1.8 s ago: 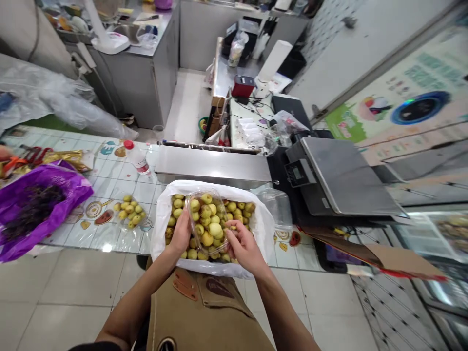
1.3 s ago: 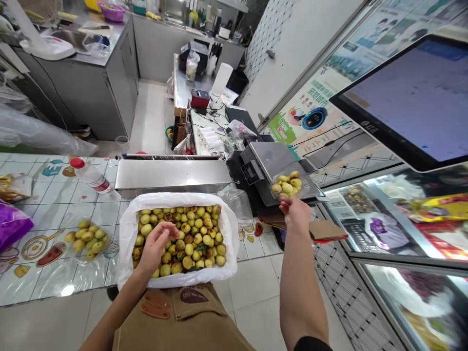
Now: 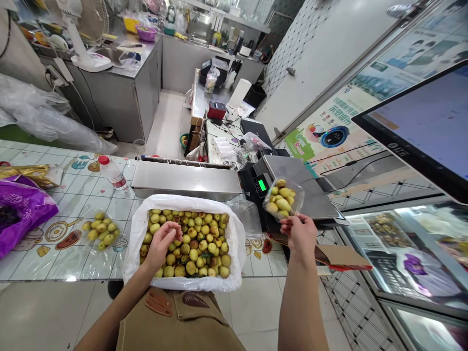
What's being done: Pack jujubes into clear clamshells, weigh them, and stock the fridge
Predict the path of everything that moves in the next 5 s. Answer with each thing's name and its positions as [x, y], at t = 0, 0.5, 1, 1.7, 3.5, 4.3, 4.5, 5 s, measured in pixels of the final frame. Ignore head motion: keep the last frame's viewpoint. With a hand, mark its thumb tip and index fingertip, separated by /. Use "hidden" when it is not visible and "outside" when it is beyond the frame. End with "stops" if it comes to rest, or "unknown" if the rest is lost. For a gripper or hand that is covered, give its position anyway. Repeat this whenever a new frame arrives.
clear plastic clamshell: [283, 200] [190, 234] [189, 234] [190, 232] hidden [80, 199] stops
clear plastic clamshell: [246, 215] [246, 215] [246, 215] [246, 215] [245, 218] [221, 234] [205, 229] [207, 235]
yellow-green jujube: hidden hidden hidden hidden [250, 224] [229, 241] [211, 243] hidden
left hand: [176, 229]/[178, 229] [181, 243]/[184, 217] [179, 239]/[178, 216] [182, 240]/[183, 215] unknown
right hand: [286, 214]/[296, 214] [209, 249]/[206, 240] [252, 190]/[255, 183] [191, 229]/[186, 218] [257, 229]/[257, 231] [235, 232]/[240, 235] [216, 234]/[221, 236] [220, 240]/[223, 237]

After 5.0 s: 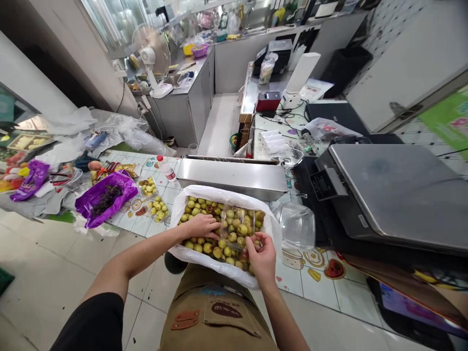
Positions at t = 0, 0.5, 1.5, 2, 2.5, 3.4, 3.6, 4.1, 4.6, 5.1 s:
left hand: [219, 238]/[217, 226] [237, 224]/[235, 214] [213, 216]/[212, 208] [200, 227]/[204, 210] [202, 220]/[204, 215] [208, 219]/[204, 213] [208, 220]/[205, 214] [211, 223]/[206, 220] [236, 218]/[235, 210] [225, 218]/[216, 204]
right hand: [246, 233]/[254, 235] [234, 240]/[241, 229] [236, 240]/[241, 232] [246, 235]/[255, 233] [246, 234]/[255, 232] [246, 236]/[252, 233] [246, 236]/[251, 232] [246, 236]/[251, 232] [243, 240]/[247, 234] [241, 241]/[246, 236]

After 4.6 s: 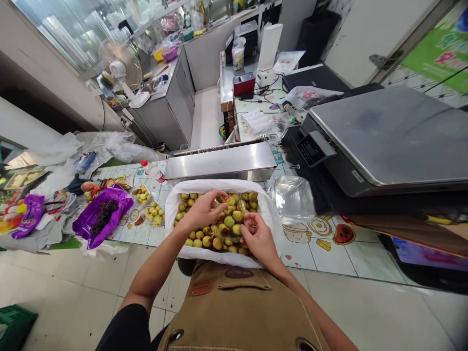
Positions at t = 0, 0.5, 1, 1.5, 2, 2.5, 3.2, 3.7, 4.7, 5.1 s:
clear plastic clamshell: [232, 219] [226, 217] [206, 223] [202, 223] [202, 223] [200, 222] [199, 222] [201, 222] [205, 222] [211, 221]
left hand: [226, 205]/[226, 198] [216, 207]/[208, 196] [196, 220]/[201, 211] [198, 221]/[199, 210] [195, 220]/[197, 210] [193, 219]/[197, 210] [193, 219]/[197, 208] [193, 219]/[197, 207] [189, 214]/[197, 208] [200, 216]/[202, 208]
right hand: [239, 226]/[244, 219] [237, 227]/[242, 221] [240, 209]/[234, 199] [223, 212]/[220, 200] [222, 209]/[222, 203] [227, 213]/[223, 207] [228, 218]/[223, 208] [228, 221]/[226, 212] [194, 206]/[197, 200] [226, 233]/[228, 225]

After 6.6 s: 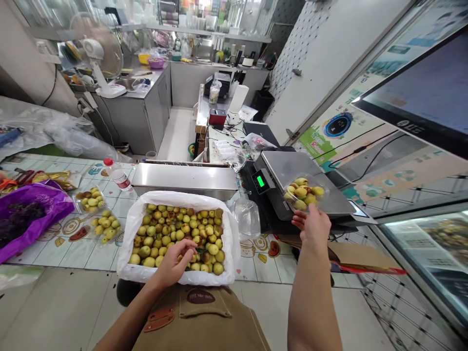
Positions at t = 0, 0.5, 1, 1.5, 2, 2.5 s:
red-brown patched jujube: hidden [309, 190] [288, 199] [265, 210] [250, 224] hidden
right hand: [308, 205]/[310, 207] [298, 193]/[304, 188] unknown

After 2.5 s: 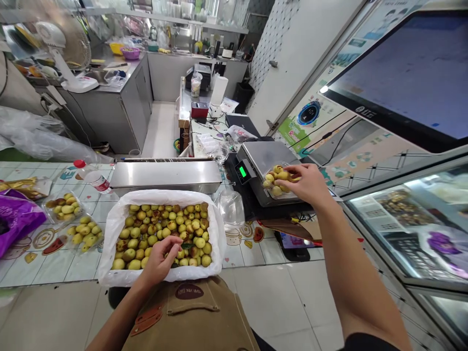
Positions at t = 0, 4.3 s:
clear plastic clamshell: [282, 180] [104, 201]
left hand: [178, 244]/[181, 244] [143, 211]/[142, 205]

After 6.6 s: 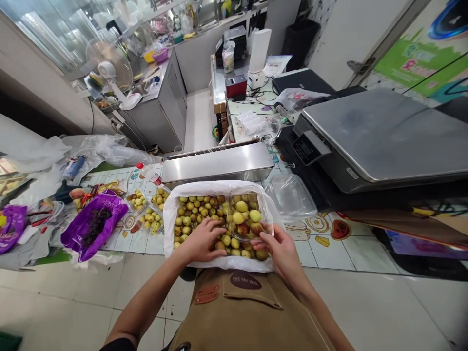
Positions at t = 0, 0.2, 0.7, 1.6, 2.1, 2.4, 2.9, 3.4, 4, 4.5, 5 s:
clear plastic clamshell: [245, 214] [243, 214] [241, 215] [239, 215] [239, 215] [230, 226] [199, 224] [141, 233] [152, 229] [157, 220] [156, 215]
red-brown patched jujube: [243, 230] [241, 229] [240, 229] [240, 230] [240, 229] [225, 237] [201, 250] [143, 254] [155, 248] [161, 238] [161, 233]
yellow-green jujube: hidden hidden hidden hidden [193, 206] [219, 194] hidden hidden hidden hidden hidden
left hand: [225, 249]/[227, 234] [227, 252]/[233, 245] [227, 255]/[230, 245] [231, 251]/[232, 241] [204, 204]/[204, 204] [220, 196]/[216, 192] [188, 228]/[189, 222] [132, 234]/[137, 232] [140, 233]/[147, 227] [147, 223]/[152, 217] [148, 219]/[150, 215]
right hand: [255, 231]/[270, 237] [253, 228]/[267, 235] [253, 227]/[266, 235] [251, 227]/[265, 234] [247, 227]/[261, 234] [233, 228]/[248, 232] [211, 238]/[225, 243] [175, 236]/[176, 215] [179, 235]/[178, 221] [178, 244]/[174, 224] [180, 252]/[182, 242]

